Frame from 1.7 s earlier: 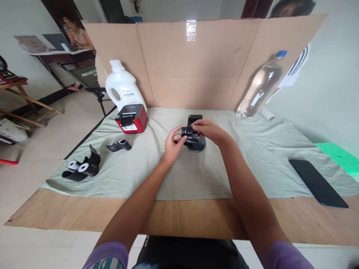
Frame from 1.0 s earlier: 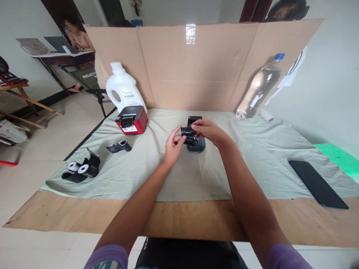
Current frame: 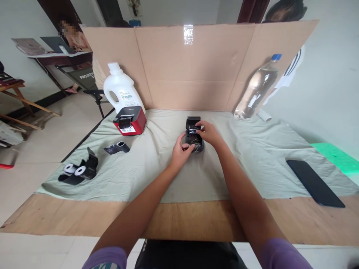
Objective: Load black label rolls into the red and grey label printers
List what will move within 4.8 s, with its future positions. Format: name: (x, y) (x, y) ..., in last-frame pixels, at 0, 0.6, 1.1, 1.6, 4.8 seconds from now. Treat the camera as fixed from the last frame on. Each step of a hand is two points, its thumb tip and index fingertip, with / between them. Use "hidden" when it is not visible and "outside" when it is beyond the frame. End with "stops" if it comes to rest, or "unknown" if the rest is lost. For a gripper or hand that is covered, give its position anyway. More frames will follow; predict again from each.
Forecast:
grey label printer: (195, 140) (194, 139) (194, 140) (193, 138) (252, 129)
red label printer: (130, 121) (130, 121) (130, 121) (130, 121) (176, 109)
left hand: (196, 143)/(186, 133) (197, 147)/(188, 137) (196, 150)/(198, 149) (195, 151)/(198, 149) (170, 112)/(169, 105)
right hand: (198, 130)/(195, 126) (198, 127)/(200, 120) (198, 133)/(195, 129) (195, 135)/(195, 128) (176, 124)/(191, 103)

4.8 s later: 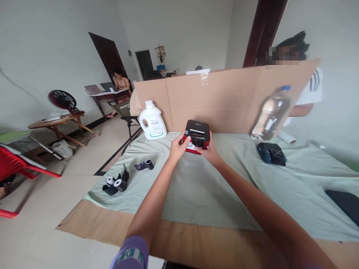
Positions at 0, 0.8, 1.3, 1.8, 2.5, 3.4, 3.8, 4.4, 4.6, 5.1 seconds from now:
red label printer: (197, 137) (212, 158) (211, 160) (210, 160) (211, 161) (211, 162) stops
left hand: (191, 138)/(189, 131) (206, 173)/(197, 156) (205, 173)/(196, 155) (204, 172)/(199, 163) (203, 170)/(199, 163) stops
right hand: (195, 147)/(208, 129) (209, 173)/(223, 150) (211, 175)/(220, 154) (212, 175)/(219, 157) (213, 176)/(219, 157) (212, 175)/(219, 155) (211, 175)/(222, 153) unknown

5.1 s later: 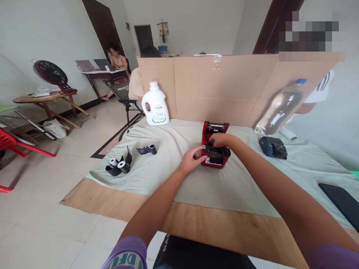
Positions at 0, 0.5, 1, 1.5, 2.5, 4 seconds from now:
red label printer: (215, 150) (204, 151) (199, 145) (196, 147) (210, 147) (225, 147)
black label roll: (217, 148) (205, 128) (154, 129) (145, 137) (156, 137) (156, 137)
black label roll: (123, 166) (123, 166) (123, 166) (123, 166) (168, 150) (187, 146)
left hand: (206, 157)/(205, 150) (207, 157)/(205, 148) (206, 157)/(206, 147) (207, 157)/(206, 147) (200, 150)/(202, 148) (182, 140)/(190, 142)
right hand: (211, 147)/(211, 147) (208, 129)/(207, 130) (156, 131)/(157, 127) (141, 138)/(141, 133) (178, 150)/(178, 145) unknown

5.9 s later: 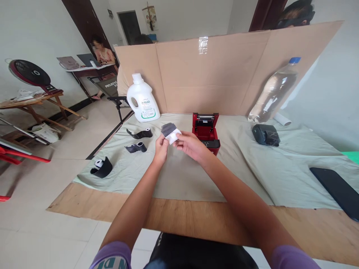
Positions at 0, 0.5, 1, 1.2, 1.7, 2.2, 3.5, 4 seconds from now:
black label roll: (172, 135) (187, 136) (207, 134) (204, 135) (204, 139) (204, 139) hidden hidden
left hand: (168, 138)/(173, 135) (183, 145)/(182, 142) (199, 156)/(201, 147) (202, 156)/(203, 146) (203, 157)/(207, 148) (199, 153)/(206, 152) (196, 151)/(195, 140) (196, 151)/(194, 140)
right hand: (174, 135)/(174, 137) (191, 135)/(190, 137) (208, 136)/(204, 133) (207, 135)/(204, 133) (204, 134)/(207, 136) (216, 122)/(215, 125) (216, 137)/(213, 127) (216, 138)/(216, 129)

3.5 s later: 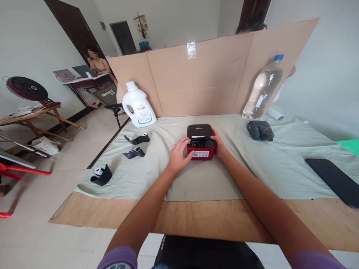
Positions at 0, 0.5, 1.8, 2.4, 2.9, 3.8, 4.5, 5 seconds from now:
black label roll: (142, 138) (142, 138) (126, 141) (113, 155) (113, 165) (115, 161) stops
left hand: (193, 150)/(191, 140) (192, 150)/(190, 140) (127, 139)/(126, 135) (116, 148)/(112, 152) (116, 156)/(111, 157) (147, 175)/(145, 182) (147, 174)/(145, 182) (147, 173)/(147, 178)
right hand: (210, 135)/(208, 126) (212, 136)/(211, 127) (211, 137)/(211, 129) (211, 136)/(210, 129) (210, 136)/(209, 129) (211, 137)/(209, 129) (212, 137)/(209, 129) (214, 139)/(211, 134)

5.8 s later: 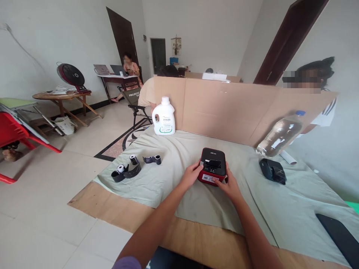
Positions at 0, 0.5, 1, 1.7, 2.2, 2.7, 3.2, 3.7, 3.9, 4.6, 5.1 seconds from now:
grey label printer: (273, 170) (273, 170) (273, 170) (273, 170) (263, 170) (218, 170) (217, 172) stops
red label printer: (213, 167) (175, 140) (166, 139) stops
left hand: (202, 165)/(204, 162) (166, 136)/(168, 139) (156, 136)/(157, 134) (194, 191)/(197, 180) (196, 191)/(198, 180) (196, 192)/(199, 181) (207, 173)/(209, 164) (205, 176)/(210, 167) (201, 177)/(209, 167) (200, 176)/(209, 168) (206, 173)/(210, 168)
right hand: (213, 179)/(224, 161) (173, 146)/(185, 133) unknown

